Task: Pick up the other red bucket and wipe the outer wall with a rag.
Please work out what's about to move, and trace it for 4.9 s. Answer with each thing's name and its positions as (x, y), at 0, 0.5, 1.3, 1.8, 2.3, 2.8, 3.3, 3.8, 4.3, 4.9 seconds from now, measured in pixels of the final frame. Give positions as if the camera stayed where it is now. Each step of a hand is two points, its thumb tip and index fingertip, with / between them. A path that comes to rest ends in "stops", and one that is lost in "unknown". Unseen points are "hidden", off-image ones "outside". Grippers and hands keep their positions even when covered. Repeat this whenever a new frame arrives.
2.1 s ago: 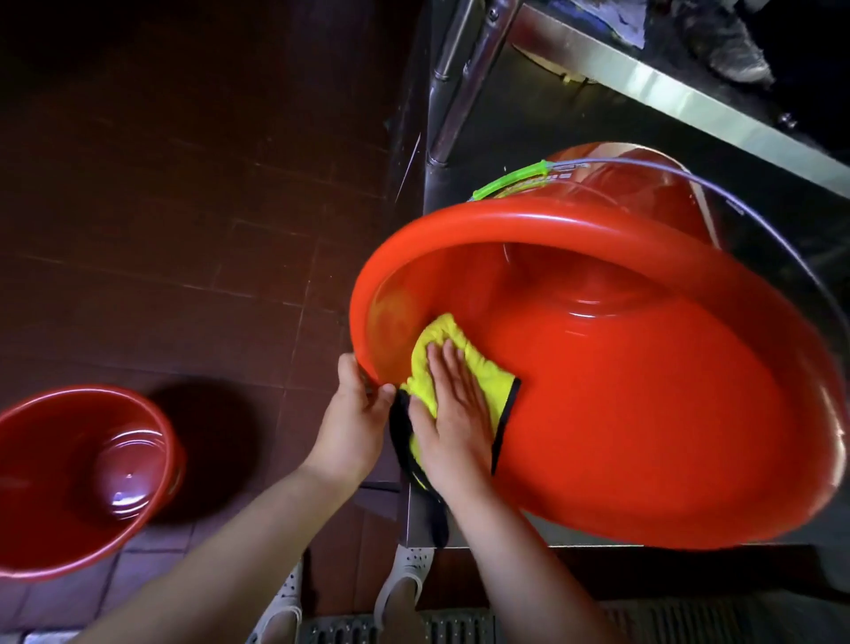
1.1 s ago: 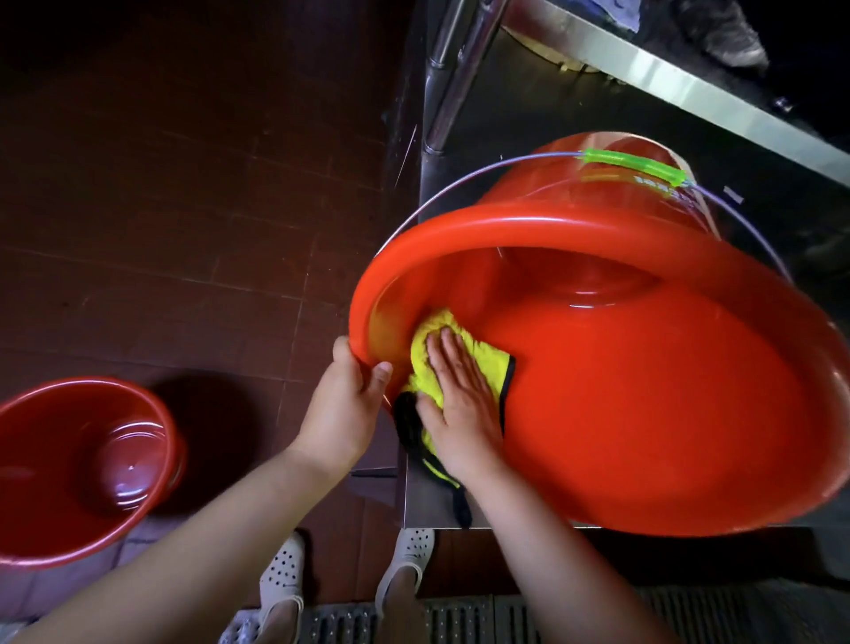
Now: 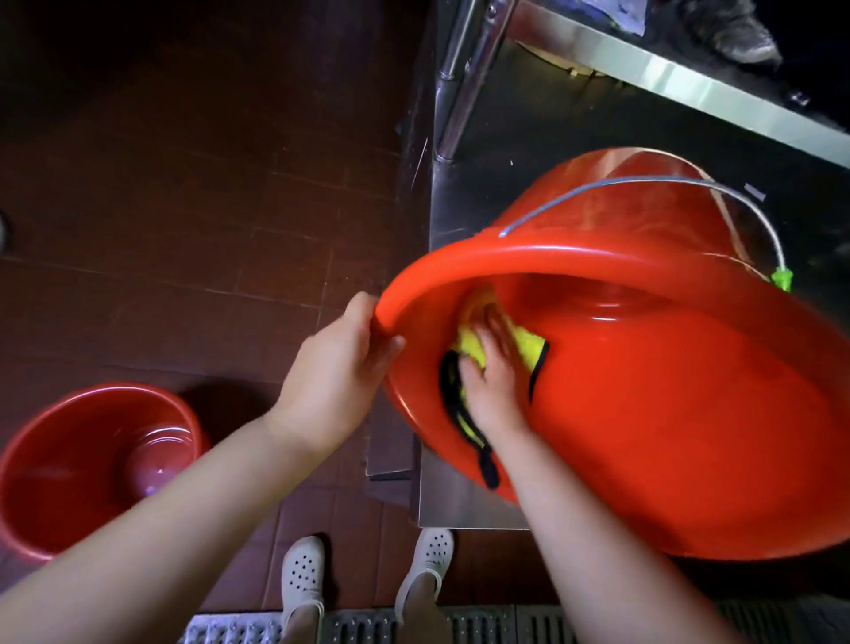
red bucket with green handle grip: (622, 356) (592, 333) (597, 307) (589, 320) (595, 290) (629, 337) (591, 294) (615, 338) (591, 326) (616, 352)
yellow rag with black trim: (491, 372) (502, 348) (529, 317) (455, 388) (528, 313) (474, 381) (508, 320) (454, 372) (517, 320) (494, 374)
left hand: (402, 337)/(379, 335) (387, 379)/(379, 357) (389, 329)/(374, 314) (386, 348)/(376, 331) (399, 361)/(395, 344) (405, 351)/(399, 343) (393, 370)/(387, 329) (391, 337)/(372, 325) (388, 360)/(373, 330) (401, 336)/(390, 311)
right hand: (460, 357)/(470, 322) (461, 312)/(486, 285) (485, 290)/(502, 264) (417, 388)/(416, 333) (485, 289)/(503, 264) (441, 373)/(450, 317) (470, 296)/(477, 271) (426, 369)/(427, 310) (480, 300)/(495, 263) (463, 371)/(463, 323)

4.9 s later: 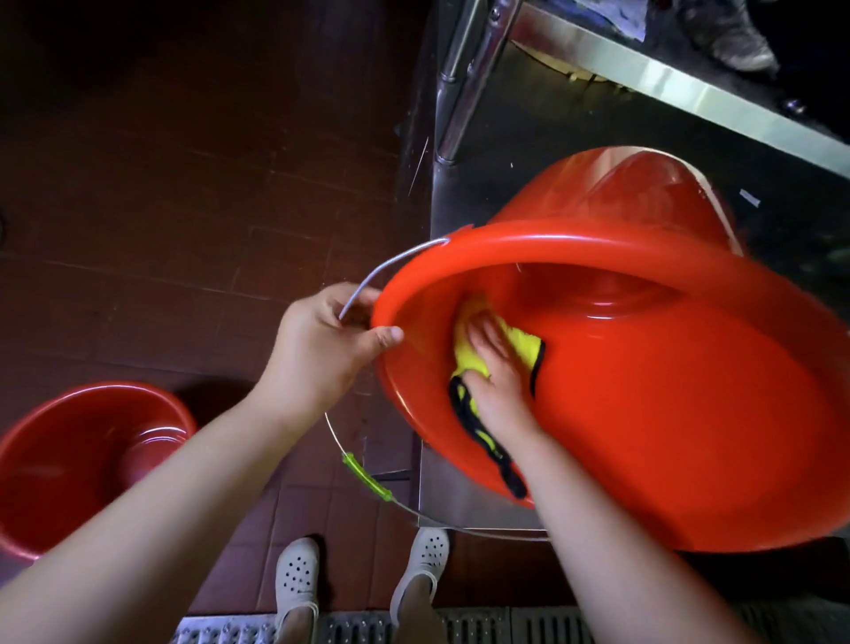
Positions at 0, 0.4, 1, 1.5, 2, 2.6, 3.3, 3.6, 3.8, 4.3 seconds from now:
red bucket with green handle grip: (618, 352) (606, 344) (625, 352) (609, 347) (623, 364) (616, 356) (600, 348) (615, 361) stops
yellow rag with black trim: (494, 374) (540, 338) (497, 368) (534, 344) (514, 368) (491, 375) (536, 330) (487, 381) (473, 402) (539, 336)
left hand: (403, 335)/(393, 310) (381, 364)/(379, 324) (400, 304)/(392, 284) (392, 359)/(387, 344) (396, 317)/(384, 296) (412, 365)/(401, 348) (395, 335)/(356, 314) (403, 364)/(385, 357) (397, 356)/(374, 358) (417, 362)/(393, 322)
right hand: (463, 371)/(463, 324) (501, 314)/(518, 281) (469, 357)/(470, 312) (496, 317)/(511, 287) (482, 372)/(479, 323) (454, 378)/(458, 322) (503, 326)/(507, 285) (452, 388)/(453, 330) (446, 433)/(431, 364) (506, 329)/(512, 289)

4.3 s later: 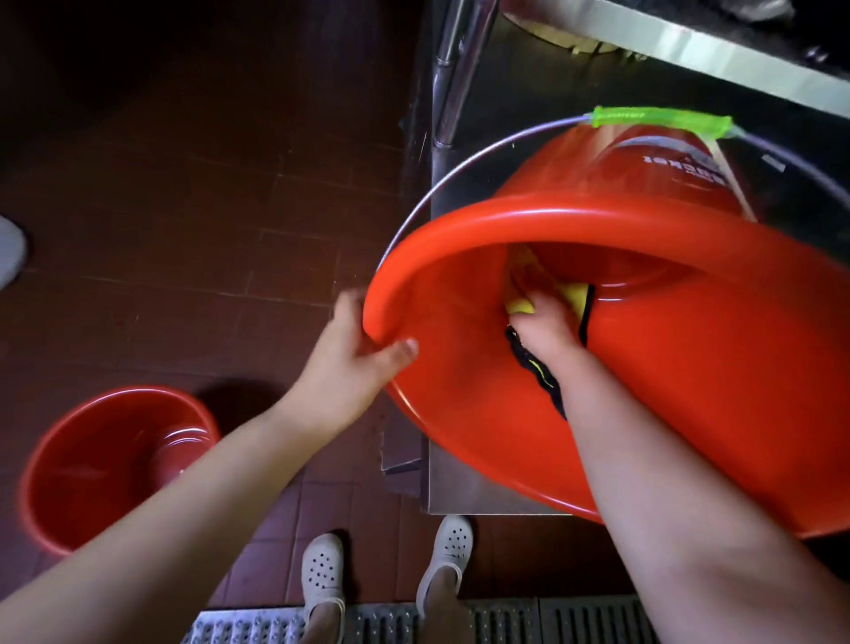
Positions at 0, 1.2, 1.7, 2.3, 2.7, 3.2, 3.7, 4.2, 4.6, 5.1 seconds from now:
red bucket with green handle grip: (618, 335) (623, 346) (653, 355) outside (825, 386) (702, 281) (700, 284) (711, 242) (688, 217) (687, 233)
yellow rag with black trim: (547, 316) (532, 346) (535, 364) (602, 354) (590, 318) (508, 340) (493, 387) (471, 340) (488, 334) (519, 331)
left hand: (415, 343)/(389, 305) (419, 384)/(410, 368) (418, 349)/(401, 349) (546, 187)/(475, 212) (540, 120)/(476, 158) (451, 153)/(416, 153) (476, 220)/(435, 100) (459, 168)/(512, 22) (422, 182)/(431, 30) (418, 197)/(405, 48)
right hand: (512, 311)/(516, 269) (496, 337)/(503, 294) (512, 371)/(502, 322) (573, 327)/(551, 297) (567, 329)/(555, 265) (494, 352)/(449, 316) (527, 421)/(492, 410) (483, 362)/(448, 371) (458, 365)/(434, 310) (490, 344)/(476, 290)

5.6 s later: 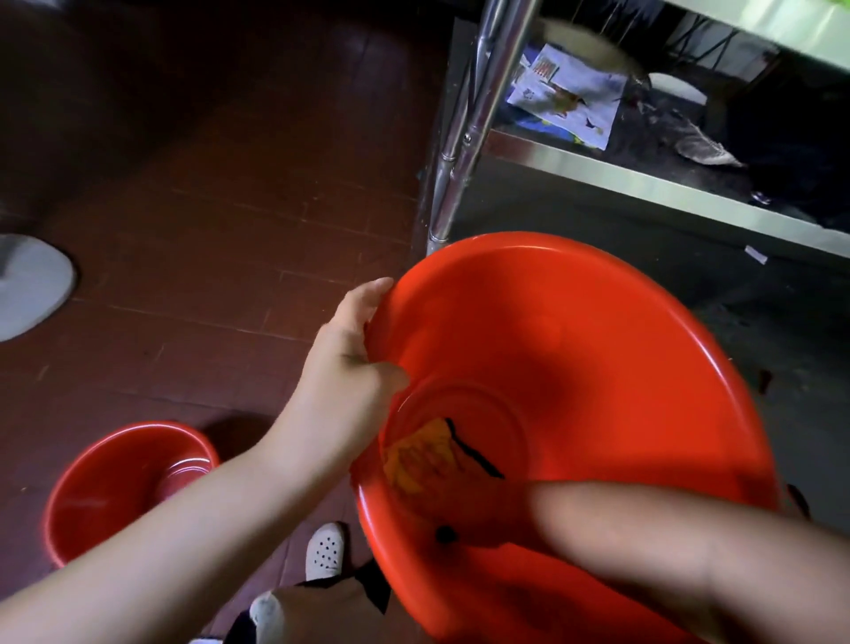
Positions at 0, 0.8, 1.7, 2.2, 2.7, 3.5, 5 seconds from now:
red bucket with green handle grip: (564, 445) (546, 416) (543, 414) (543, 409) (560, 421) (545, 415) (603, 459)
yellow rag with black trim: (436, 471) (461, 411) (473, 406) (461, 432) (495, 463) (538, 303) (774, 564)
left hand: (401, 382)/(402, 281) (385, 333)/(413, 245) (380, 328)/(419, 233) (387, 320)/(424, 221) (391, 350)/(410, 246) (516, 269)/(506, 201) (828, 562)/(840, 548)
right hand: (449, 527)/(417, 473) (447, 435)/(423, 375) (450, 431)/(458, 352) (469, 462)/(442, 439) (453, 466)/(466, 450) (552, 382)/(533, 298) outside

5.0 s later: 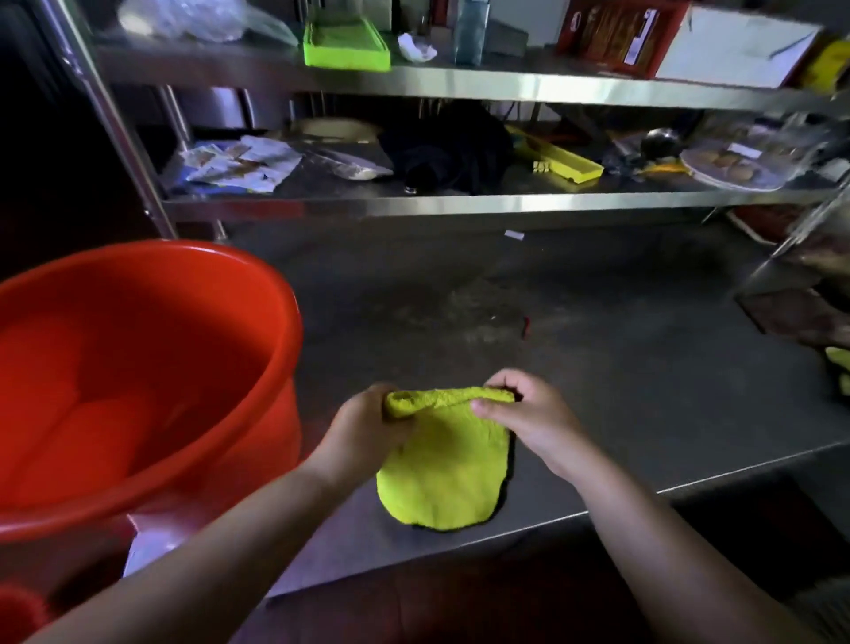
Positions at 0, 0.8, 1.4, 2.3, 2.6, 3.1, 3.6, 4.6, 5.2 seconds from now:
red bucket with green handle grip: (139, 398) (139, 398) outside outside (17, 465) (137, 476) (178, 445) stops
yellow rag with black trim: (446, 455) (423, 486) (423, 486) hidden hidden hidden hidden hidden hidden
red plastic bucket: (19, 613) (19, 613) (19, 613) (19, 613) (19, 613) (19, 613) (19, 613) outside (46, 633)
left hand: (413, 425)/(410, 409) (255, 350)/(261, 329) outside outside outside (73, 511)/(67, 494) (126, 480)/(116, 463) outside outside
right hand: (463, 405)/(478, 401) (327, 313)/(322, 318) (110, 331)/(139, 297) outside/(29, 436) (88, 462)/(115, 442) (174, 480)/(196, 454) (199, 477)/(204, 459) outside/(43, 617) (135, 597)/(148, 586)

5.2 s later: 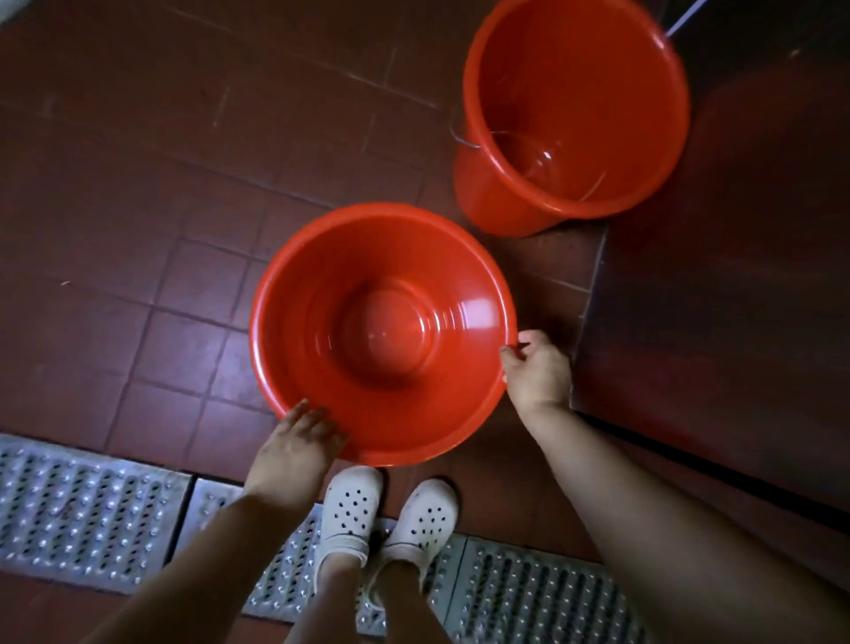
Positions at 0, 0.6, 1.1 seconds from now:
red plastic bucket: (384, 333) (492, 318) (513, 333)
left hand: (322, 468)/(332, 461) (467, 425)/(497, 416) (511, 450)/(530, 431)
right hand: (506, 349)/(516, 339) (545, 437)/(543, 435) (583, 438)/(573, 437)

